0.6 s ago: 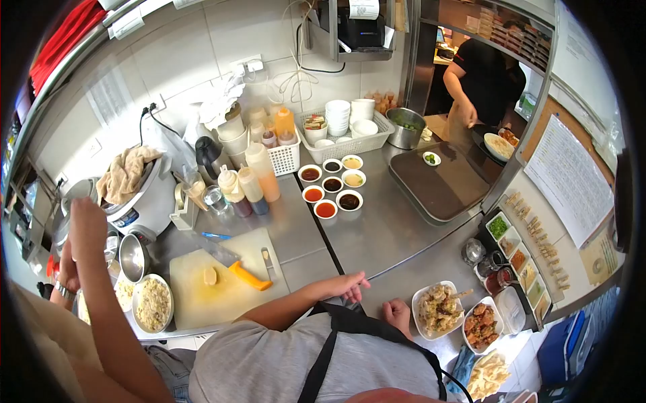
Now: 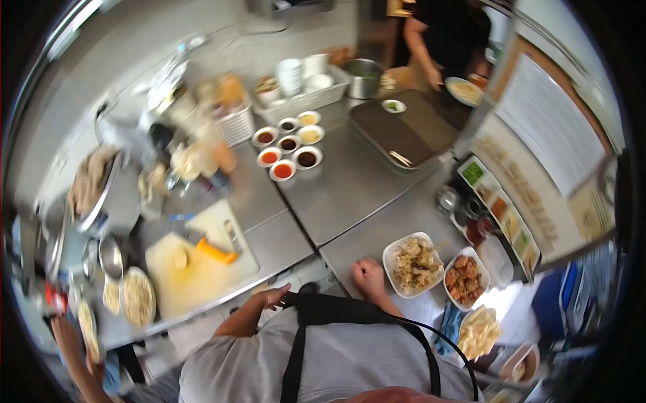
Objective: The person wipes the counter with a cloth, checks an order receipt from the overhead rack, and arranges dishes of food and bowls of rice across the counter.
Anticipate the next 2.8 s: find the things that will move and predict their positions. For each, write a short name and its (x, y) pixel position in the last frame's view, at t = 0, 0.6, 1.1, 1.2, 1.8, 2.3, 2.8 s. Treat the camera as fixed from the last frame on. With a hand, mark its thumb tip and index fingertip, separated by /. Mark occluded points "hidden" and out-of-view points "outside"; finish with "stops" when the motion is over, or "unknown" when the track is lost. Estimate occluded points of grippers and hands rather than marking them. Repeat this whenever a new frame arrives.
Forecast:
left hand: (290, 284)/(295, 295) (208, 316)/(217, 323) (120, 331)/(126, 328) (117, 325)/(126, 319) (78, 307)/(85, 294) (131, 336)/(136, 325) (137, 336)/(139, 326)
right hand: (357, 265)/(361, 270) (355, 265)/(361, 271) (352, 256)/(357, 265) (353, 257)/(357, 265) (348, 244)/(353, 251) (352, 191)/(355, 192) (350, 190)/(353, 190)

